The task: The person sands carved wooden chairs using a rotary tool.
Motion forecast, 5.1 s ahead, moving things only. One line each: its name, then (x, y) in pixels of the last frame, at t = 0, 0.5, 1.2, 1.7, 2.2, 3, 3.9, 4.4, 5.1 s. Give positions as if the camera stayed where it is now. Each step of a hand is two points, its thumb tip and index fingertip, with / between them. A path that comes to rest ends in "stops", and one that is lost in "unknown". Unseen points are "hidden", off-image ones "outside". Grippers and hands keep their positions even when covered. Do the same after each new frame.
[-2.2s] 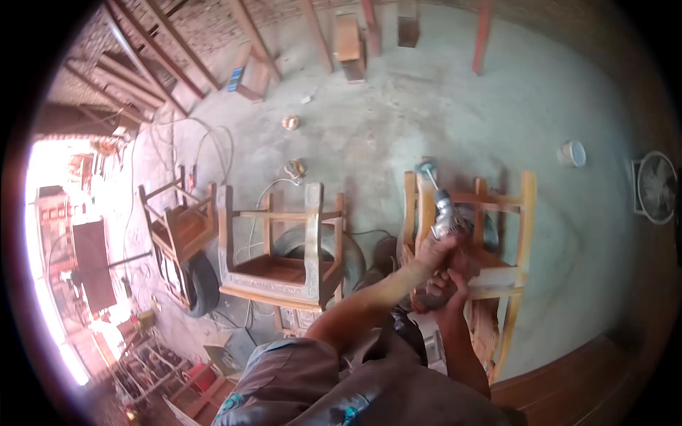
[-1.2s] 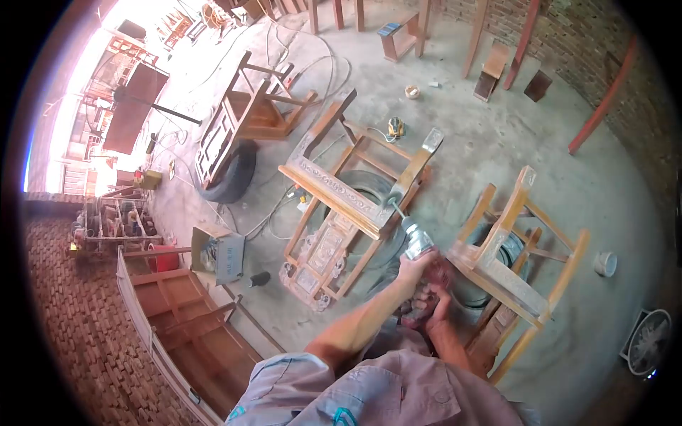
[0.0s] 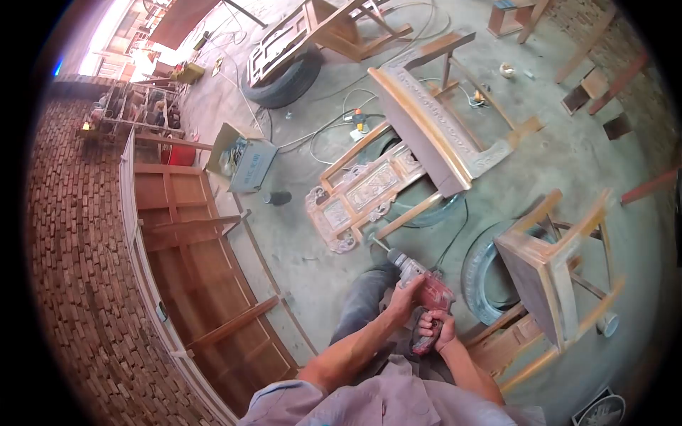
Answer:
red rotary drill with sanding wheel: (425, 286) (411, 234) (413, 228) (391, 241) (421, 226) (427, 225) (439, 217) (441, 216) (435, 209)
left hand: (421, 277)/(427, 277) (409, 224)/(413, 226) (412, 220)/(415, 220) (385, 234)/(391, 237) (416, 218)/(419, 219) (422, 218)/(427, 220) (437, 209)/(440, 210) (437, 209)/(442, 210) (429, 201)/(435, 203)
right hand: (434, 313)/(433, 315) (413, 252)/(414, 252) (414, 246)/(414, 247) (394, 256)/(395, 257) (420, 243)/(420, 245) (427, 242)/(427, 244) (436, 232)/(436, 233) (436, 233)/(437, 234) (429, 225)/(429, 226)

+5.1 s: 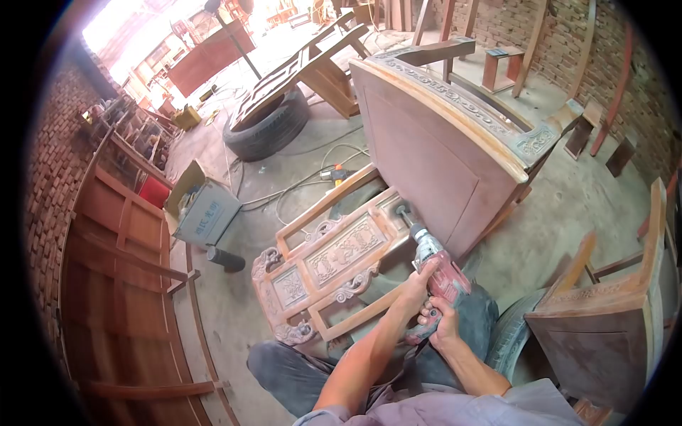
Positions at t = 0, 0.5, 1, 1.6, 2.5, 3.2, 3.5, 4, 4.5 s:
red rotary drill with sanding wheel: (441, 274) (431, 254) (423, 254) (432, 259) (390, 280) (328, 300) (368, 282) (385, 277) (381, 290)
left hand: (432, 260)/(440, 268) (419, 240)/(431, 251) (415, 240)/(424, 255) (423, 247)/(434, 257) (385, 275)/(377, 276) (365, 302)/(357, 295) (377, 310)/(372, 300) (386, 314)/(374, 298) (390, 327)/(375, 316)
right hand: (433, 300)/(432, 302) (424, 279)/(422, 281) (420, 279)/(420, 281) (429, 285)/(429, 288) (389, 303)/(388, 305) (357, 312)/(343, 311) (380, 302)/(370, 305) (391, 301)/(389, 306) (383, 314)/(379, 316)

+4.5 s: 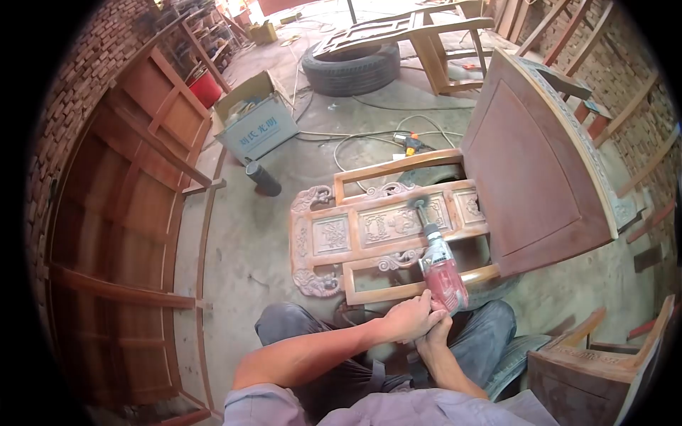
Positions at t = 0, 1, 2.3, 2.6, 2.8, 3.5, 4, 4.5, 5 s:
red rotary drill with sanding wheel: (442, 277) (404, 280) (406, 286) (405, 288) (416, 289) (414, 297) (406, 300) (416, 303) (448, 297)
left hand: (442, 317)/(422, 299) (404, 328)/(391, 306) (396, 327)/(390, 323) (406, 324)/(394, 320) (416, 313)/(395, 321) (425, 313)/(414, 324) (416, 310)/(400, 309) (422, 315)/(413, 312) (451, 311)/(443, 303)
right hand: (434, 301)/(429, 302) (402, 306)/(392, 300) (407, 314)/(395, 313) (411, 314)/(400, 315) (412, 312)/(402, 313) (412, 327)/(408, 329) (404, 330)/(400, 334) (410, 334)/(406, 337) (438, 328)/(436, 329)

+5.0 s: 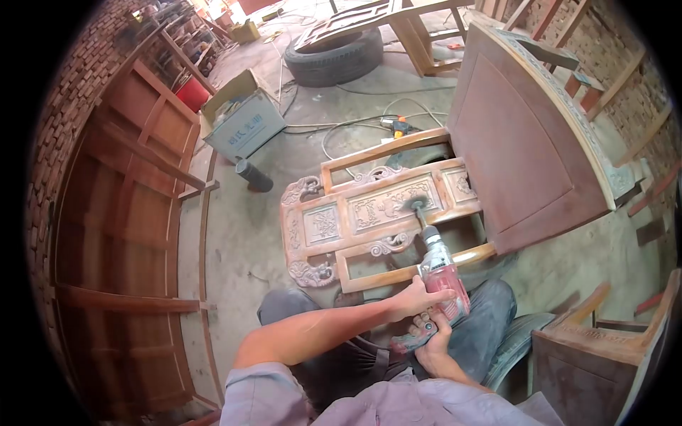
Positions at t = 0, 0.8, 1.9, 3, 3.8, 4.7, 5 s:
red rotary drill with sanding wheel: (441, 279) (449, 277) (445, 303) (445, 318) (421, 315) (424, 322) (425, 323)
left hand: (445, 293)/(437, 285) (457, 288)/(441, 282) (449, 291)/(452, 298) (447, 309)/(446, 307) (421, 301)/(403, 302) (428, 314)/(422, 310) (426, 312)/(424, 313)
right hand: (433, 311)/(430, 313) (439, 306)/(437, 309) (442, 333)/(438, 334) (446, 347)/(442, 352) (422, 339)/(419, 341) (427, 350)/(421, 351) (427, 348)/(423, 352)

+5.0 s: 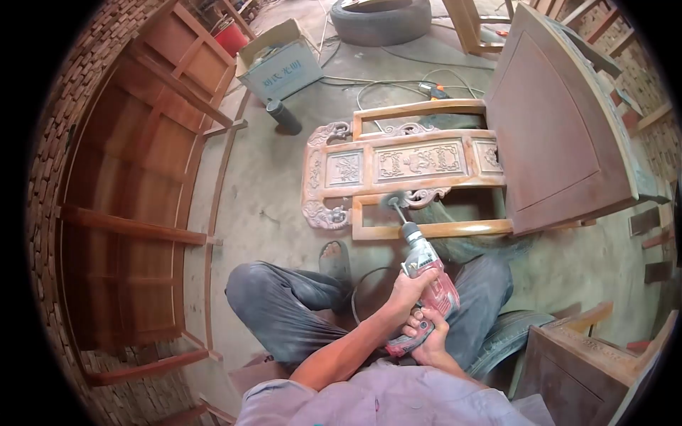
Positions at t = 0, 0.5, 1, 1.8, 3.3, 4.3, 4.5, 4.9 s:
red rotary drill with sanding wheel: (430, 282) (394, 282) (388, 290) (364, 277) (382, 270) (363, 245) (372, 245) (372, 239)
left hand: (434, 270)/(432, 272) (398, 270)/(392, 270) (390, 279)/(380, 281) (368, 263)/(348, 270) (384, 258)/(377, 263) (370, 231)/(362, 253) (379, 232)/(367, 247) (382, 228)/(354, 238)
right hand: (427, 309)/(422, 313) (397, 311)/(392, 313) (392, 316)/(390, 320) (369, 299)/(365, 300) (385, 294)/(381, 296) (361, 265)/(359, 270) (368, 267)/(367, 273) (370, 260)/(367, 265)

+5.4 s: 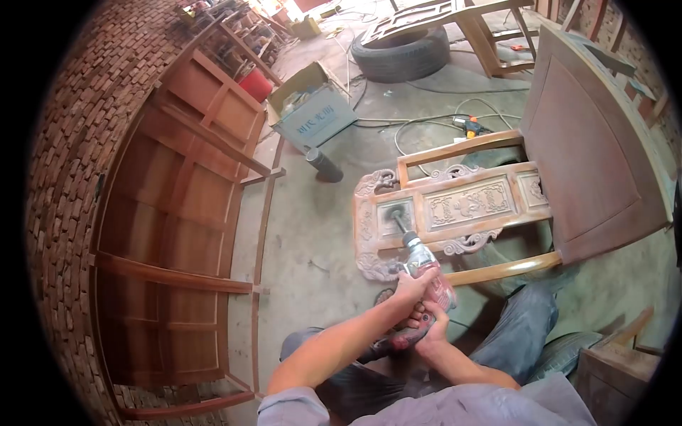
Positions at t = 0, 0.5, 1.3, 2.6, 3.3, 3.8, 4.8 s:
red rotary drill with sanding wheel: (429, 281) (424, 270) (393, 261) (401, 265) (402, 286) (406, 286) (400, 237)
left hand: (434, 267)/(412, 276) (430, 258)/(415, 271) (401, 248)/(392, 258) (394, 251)/(408, 260) (395, 272)/(409, 279) (398, 275)/(411, 283) (396, 218)/(402, 234)
right hand: (427, 301)/(423, 305) (423, 289)/(420, 295) (393, 277)/(392, 282) (410, 279)/(409, 281) (411, 299)/(411, 302) (413, 302)/(412, 304) (402, 246)/(402, 248)

